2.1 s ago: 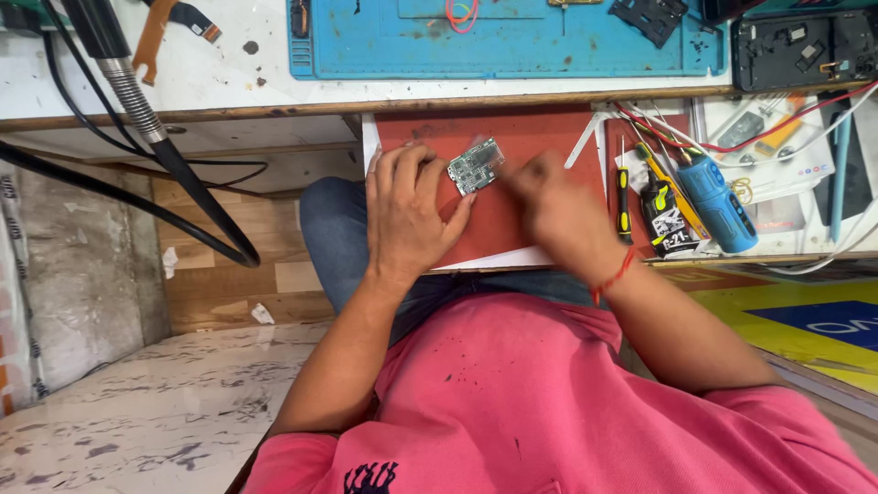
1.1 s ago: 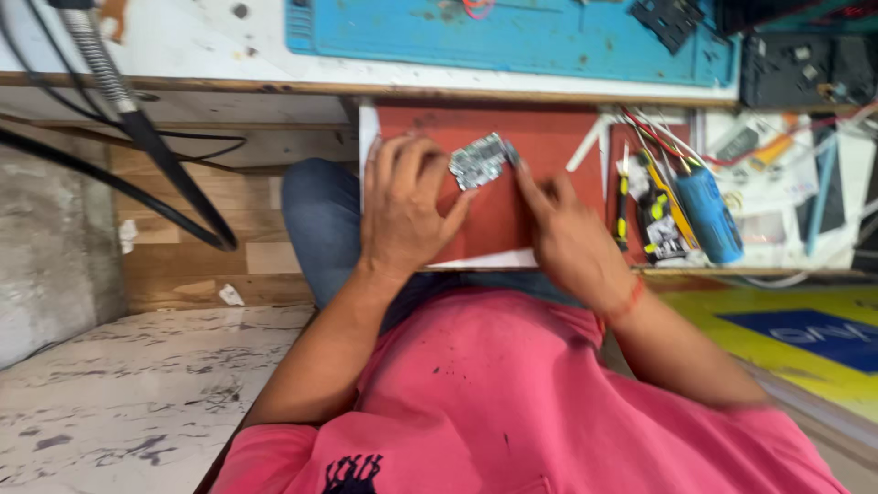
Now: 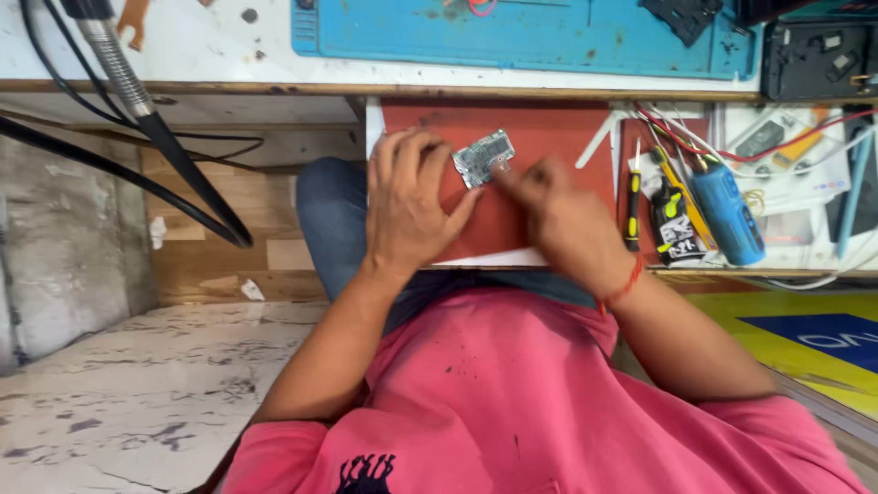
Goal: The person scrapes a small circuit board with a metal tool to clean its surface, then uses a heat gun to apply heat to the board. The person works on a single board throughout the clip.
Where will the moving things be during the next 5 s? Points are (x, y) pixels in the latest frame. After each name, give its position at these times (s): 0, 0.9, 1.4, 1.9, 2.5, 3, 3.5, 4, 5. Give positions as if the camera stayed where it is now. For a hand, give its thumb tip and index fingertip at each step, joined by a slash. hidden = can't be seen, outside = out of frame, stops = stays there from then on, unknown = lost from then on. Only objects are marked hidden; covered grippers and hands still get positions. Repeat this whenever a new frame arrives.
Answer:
small green circuit board: (483, 158) (473, 153) (472, 146) (475, 152) (480, 159) (481, 171) (481, 170) (469, 147) (478, 151)
small cleaning brush tool: (494, 165) (488, 132) (495, 133) (492, 136) (478, 170) (499, 154) (500, 145) (475, 151) (491, 162)
right hand: (538, 206)/(498, 166) (524, 193)/(487, 150) (532, 189)/(498, 149) (534, 180)/(500, 144) (528, 208)/(495, 167) (539, 215)/(504, 174) (533, 206)/(504, 162) (531, 189)/(491, 143) (531, 200)/(492, 162)

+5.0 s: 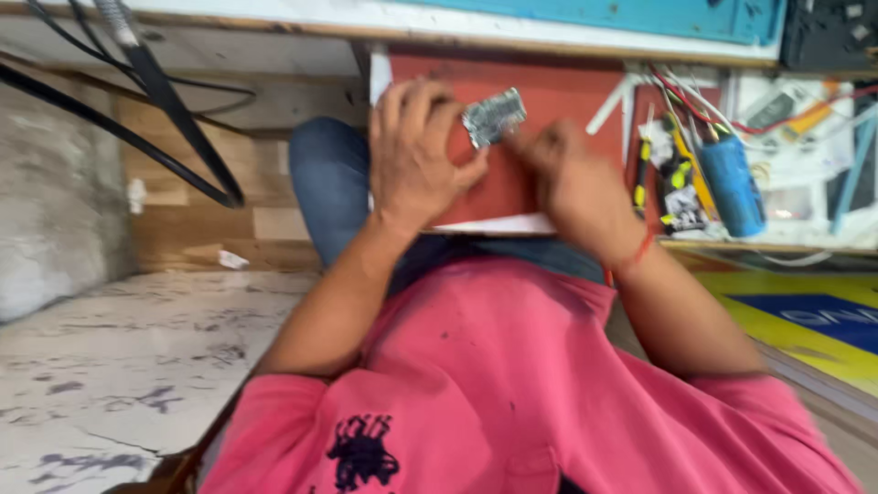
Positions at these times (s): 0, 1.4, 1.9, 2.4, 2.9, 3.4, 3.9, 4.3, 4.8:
small cleaning brush tool: (505, 130) (502, 97) (476, 104) (485, 124) (476, 133) (500, 112) (506, 87) (505, 98) (500, 87)
left hand: (476, 152)/(455, 111) (474, 149)/(451, 106) (474, 152)/(455, 91) (474, 146)/(449, 107) stops
right hand: (545, 170)/(506, 130) (537, 168)/(503, 122) (522, 172)/(486, 119) (538, 162)/(501, 115) (540, 162)/(503, 121) (538, 153)/(503, 111) (543, 155)/(508, 113) (542, 158)/(505, 112) (541, 151)/(506, 106)

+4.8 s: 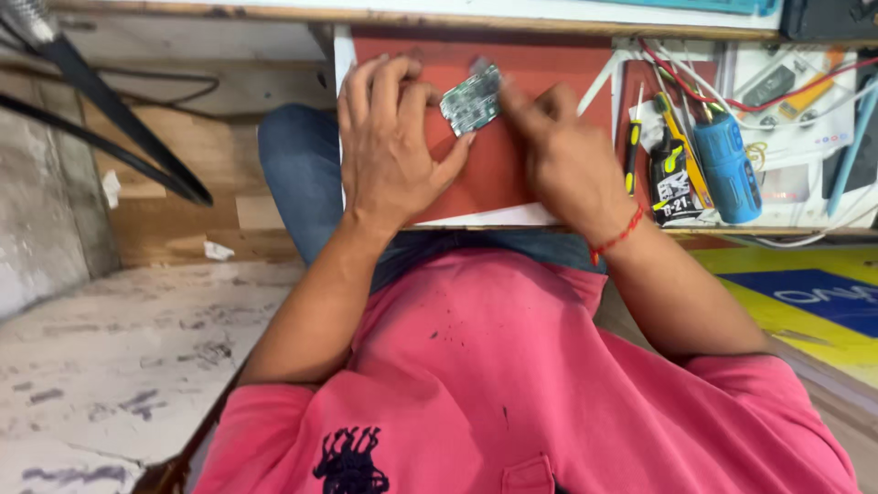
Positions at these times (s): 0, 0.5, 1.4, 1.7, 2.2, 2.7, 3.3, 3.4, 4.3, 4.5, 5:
small green circuit board: (471, 100) (476, 99) (475, 99) (472, 105) (469, 79) (478, 95) (476, 93) (478, 100) (480, 93) (475, 99) (480, 110)
small cleaning brush tool: (491, 75) (483, 114) (484, 135) (482, 140) (464, 101) (467, 106) (480, 106) (490, 108) (475, 112) (467, 117) (472, 126)
left hand: (467, 138)/(434, 102) (467, 137)/(434, 100) (468, 143)/(426, 70) (469, 140)/(428, 67) (461, 140)/(423, 72) (465, 135)/(441, 89) (468, 138)/(440, 94) (468, 136)/(441, 93) (466, 133)/(441, 87) (462, 138)/(437, 96) (468, 149)/(444, 102)
right hand: (535, 145)/(497, 96) (542, 161)/(502, 109) (534, 178)/(489, 122) (517, 173)/(477, 106) (510, 170)/(473, 110) (529, 142)/(489, 98) (530, 150)/(496, 100) (531, 155)/(495, 106) (529, 153)/(490, 102) (530, 158)/(487, 111) (531, 163)/(497, 113)

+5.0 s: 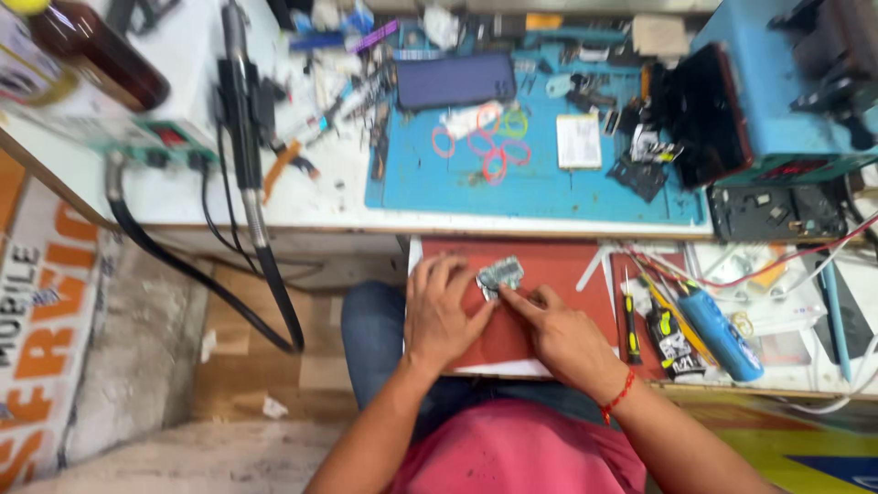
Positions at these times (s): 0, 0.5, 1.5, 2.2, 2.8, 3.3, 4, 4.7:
small cleaning brush tool: (495, 285) (501, 287) (513, 283) (490, 278) (501, 245) (492, 261) (493, 253) (501, 250)
left hand: (492, 302)/(473, 270) (491, 306)/(471, 276) (492, 302)/(473, 261) (491, 291)/(473, 250) (489, 291)/(469, 259) stops
right hand: (543, 313)/(514, 276) (542, 314)/(508, 279) (539, 307)/(502, 275) (533, 304)/(504, 269) stops

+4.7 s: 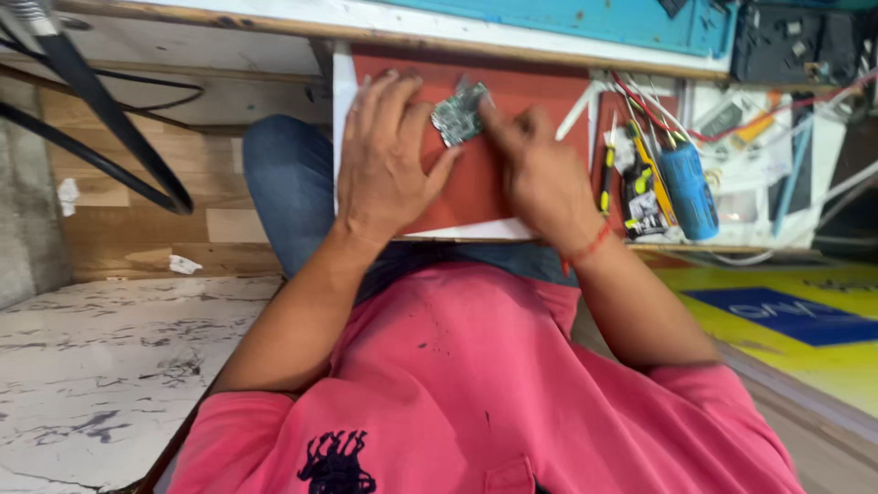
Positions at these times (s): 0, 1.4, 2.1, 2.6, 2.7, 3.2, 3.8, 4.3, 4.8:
small cleaning brush tool: (475, 96) (481, 103) (478, 127) (467, 131) (486, 123) (481, 95) (443, 135) (456, 150) (439, 145)
right hand: (513, 166)/(480, 120) (525, 177)/(492, 129) (510, 167)/(478, 112) (508, 174)/(480, 124) (515, 172)/(484, 120) (512, 166)/(478, 125) (494, 174)/(459, 130) (493, 179)/(453, 126) (502, 180)/(467, 139)

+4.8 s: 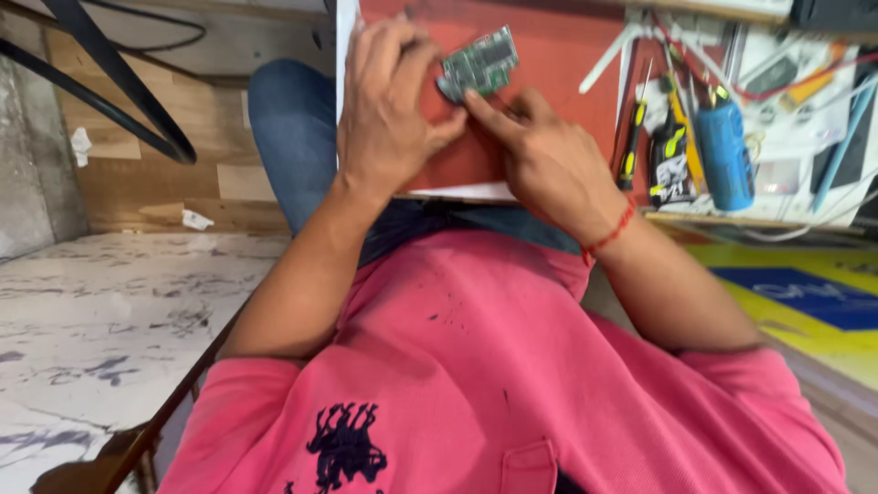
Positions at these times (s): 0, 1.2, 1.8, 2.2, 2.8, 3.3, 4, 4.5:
small green circuit board: (479, 63) (484, 66) (484, 76) (479, 107) (489, 98) (483, 69) (477, 79) (477, 73)
small cleaning brush tool: (458, 93) (481, 87) (513, 45) (483, 111) (492, 106) (477, 88) (479, 85) (467, 89)
left hand: (458, 114)/(440, 53) (464, 107)/(443, 58) (473, 132)/(453, 70) (461, 136)/(439, 87) (475, 136)/(455, 87) (467, 118)/(446, 64) (462, 123)/(441, 76) (464, 122)/(440, 73)
right hand: (524, 137)/(488, 88) (539, 130)/(499, 76) (530, 131)/(491, 73) (530, 150)/(496, 99) (537, 144)/(505, 90) (533, 126)/(503, 74) (525, 128)/(493, 79) (526, 122)/(493, 73)

